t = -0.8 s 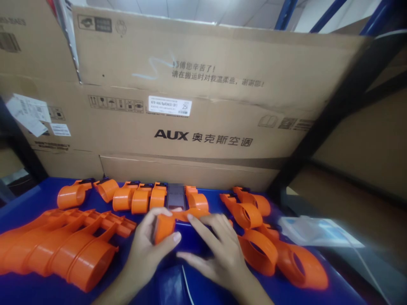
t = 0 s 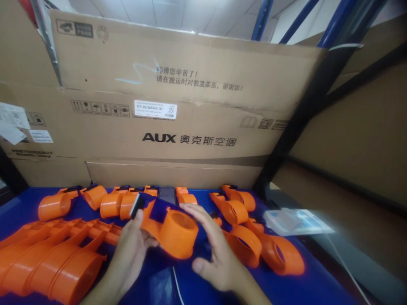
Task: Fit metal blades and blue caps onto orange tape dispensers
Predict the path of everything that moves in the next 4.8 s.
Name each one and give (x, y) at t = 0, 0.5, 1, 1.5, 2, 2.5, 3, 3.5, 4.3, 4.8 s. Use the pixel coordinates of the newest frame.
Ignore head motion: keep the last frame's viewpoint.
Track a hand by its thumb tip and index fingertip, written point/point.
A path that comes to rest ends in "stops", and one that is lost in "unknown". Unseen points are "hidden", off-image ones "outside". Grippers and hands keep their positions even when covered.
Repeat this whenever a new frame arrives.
orange tape dispenser: (168, 230) (195, 199) (206, 194) (205, 195) (204, 199) stops
orange tape dispenser: (186, 198) (186, 198) (186, 198) (186, 198) (184, 204) (180, 207) (134, 234) (125, 238) (128, 239) (127, 241)
silver metal blade: hidden hidden hidden hidden hidden hidden hidden (164, 242) (169, 227) (169, 229)
dark blue plastic cover: (162, 210) (184, 187) (203, 182) hidden hidden hidden hidden hidden hidden hidden
left hand: (146, 209)/(151, 222) (149, 209)/(163, 209) (153, 215)/(164, 216) (160, 220)/(165, 219) (159, 218)/(163, 218) (157, 216)/(158, 203) (135, 207)/(145, 212) (129, 206)/(139, 221) (134, 207)/(145, 225) (135, 206)/(148, 221)
right hand: (193, 265)/(185, 208) (210, 207)/(210, 199) (206, 195)/(218, 186) (208, 197)/(215, 185) (188, 206)/(194, 195) (193, 215)/(202, 201) (173, 232)/(171, 234) (163, 246)/(163, 242) (174, 222)/(170, 226) (173, 223)/(172, 231)

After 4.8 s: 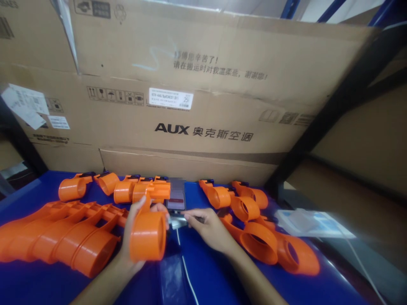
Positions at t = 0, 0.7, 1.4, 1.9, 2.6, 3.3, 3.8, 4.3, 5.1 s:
orange tape dispenser: (149, 225) (176, 244) (179, 246) (178, 249) (177, 252) (178, 251) (163, 237) (149, 228) (162, 245)
silver metal blade: (180, 219) (199, 202) (199, 199) (199, 201) (195, 204) (184, 199) (173, 189) (161, 183) (175, 192)
left hand: (149, 195)/(161, 210) (174, 208)/(179, 219) (172, 208)/(179, 226) unknown
right hand: (185, 213)/(182, 222) (205, 200)/(207, 190) (205, 200)/(209, 195) (204, 202)/(208, 199) (198, 208)/(202, 205) (198, 212)/(191, 204) (204, 205)/(200, 208) (195, 219)/(204, 233) (175, 229)/(175, 230)

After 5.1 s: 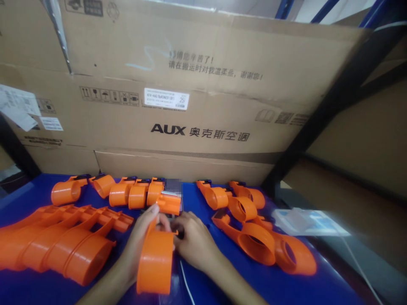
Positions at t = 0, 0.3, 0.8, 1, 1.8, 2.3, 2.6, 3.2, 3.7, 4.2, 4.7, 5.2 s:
orange tape dispenser: (157, 250) (165, 255) (181, 260) (182, 262) (167, 260) (169, 258) (170, 259) (171, 263) (171, 260) (171, 259) (172, 261) (172, 263)
black and silver guard piece: (177, 230) (190, 212) (186, 212) (186, 213) (174, 208) (172, 207) (174, 209) (174, 212) (172, 211) (171, 211) (173, 213) (174, 214)
small blue plastic cap: hidden hidden hidden hidden (205, 222) (207, 215) (203, 214) (201, 213) (193, 206) (186, 219) (184, 223) (184, 230)
left hand: (159, 206)/(166, 227) (166, 211)/(171, 226) (181, 226)/(183, 216) (182, 226)/(185, 217) (175, 222)/(176, 224) (174, 220)/(175, 221) (176, 219)/(176, 217) (179, 220)/(179, 215) (176, 217)/(176, 213) (175, 216)/(175, 214) (176, 219)/(176, 215) (178, 220)/(178, 214)
right hand: (172, 231)/(172, 233) (189, 210)/(190, 208) (198, 218)/(194, 210) (197, 220)/(193, 212) (202, 232)/(198, 215) (200, 212)/(201, 213) (201, 212)/(197, 208) (200, 212)/(200, 202) (193, 211)/(185, 206) (190, 221)/(189, 219) (189, 225)/(188, 231) (190, 231)/(195, 232)

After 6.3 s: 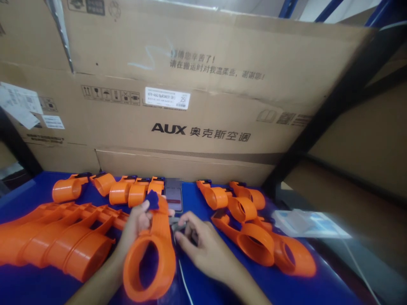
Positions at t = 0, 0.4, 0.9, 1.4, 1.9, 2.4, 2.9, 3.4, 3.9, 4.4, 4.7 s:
orange tape dispenser: (152, 252) (147, 250) (146, 250) (172, 260) (188, 258) (187, 237) (188, 236) (170, 220) (175, 216) (191, 241) (183, 242)
black and silver guard piece: hidden hidden hidden hidden hidden hidden hidden hidden hidden (165, 221) (162, 195)
small blue plastic cap: (153, 200) (142, 197) (141, 196) (165, 210) (168, 211) (167, 213) (168, 215) hidden hidden hidden hidden
dark blue plastic cover: hidden (197, 226) (197, 226) (199, 213) (186, 209) (184, 211) (186, 213) (184, 226) (183, 228) (180, 223) (174, 215)
left hand: (152, 200)/(169, 203) (142, 198)/(157, 199) (142, 196)/(158, 198) (166, 211)/(173, 204) (169, 214)/(173, 206) (170, 215)/(165, 198) (171, 218)/(165, 199) (170, 221)/(164, 198) (170, 218)/(161, 204) (161, 220)/(167, 198) (162, 208)/(163, 200)
right hand: (178, 232)/(179, 227) (174, 272)/(167, 246) (172, 251)/(169, 239) (194, 211)/(196, 205) (196, 210)/(186, 201) (192, 220)/(187, 202) (191, 221)/(186, 203) (183, 239)/(182, 205) (182, 240)/(181, 209) (198, 225)/(187, 204) (196, 220)/(183, 217)

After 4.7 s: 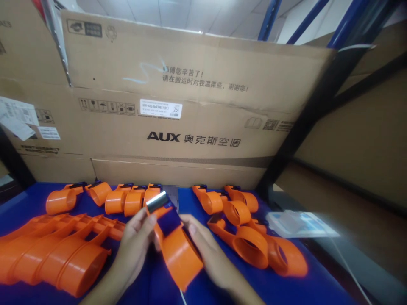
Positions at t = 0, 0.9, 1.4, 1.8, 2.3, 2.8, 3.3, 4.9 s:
orange tape dispenser: (176, 246) (189, 205) stops
orange tape dispenser: (90, 262) (90, 262) (90, 262) (90, 262) (90, 262) (88, 265) (171, 256) hidden
dark blue plastic cover: (170, 221) (187, 191) hidden hidden hidden hidden hidden hidden
left hand: (158, 214)/(158, 207) (155, 208)/(161, 209) (149, 205)/(151, 208) (164, 221)/(165, 216) (155, 256)/(164, 232) (74, 275)/(111, 241) (155, 277)/(190, 247) unknown
right hand: (190, 225)/(179, 222) (193, 205)/(199, 205) (190, 209)/(201, 195) (195, 209)/(201, 195) (200, 205)/(203, 197) (200, 206)/(200, 198) (188, 213)/(183, 205) (182, 236)/(178, 231)

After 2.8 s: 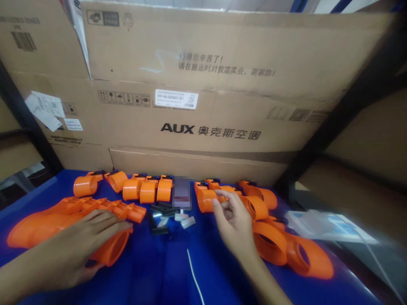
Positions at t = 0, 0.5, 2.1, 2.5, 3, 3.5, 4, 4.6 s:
orange tape dispenser: (113, 241) (193, 239) hidden hidden (179, 240) (183, 242) (185, 244) (183, 238)
silver metal blade: (188, 222) hidden (187, 223) (198, 210) (211, 203) (209, 202) (207, 203) (201, 195)
left hand: (99, 249)/(130, 224) (171, 260)/(206, 236) unknown
right hand: (215, 198)/(215, 191) (203, 204)/(198, 197) (195, 227)/(191, 222) (202, 214)/(202, 220) (211, 204)/(211, 202) (211, 203)/(208, 201) (208, 204)/(204, 200) (215, 201)/(210, 196)

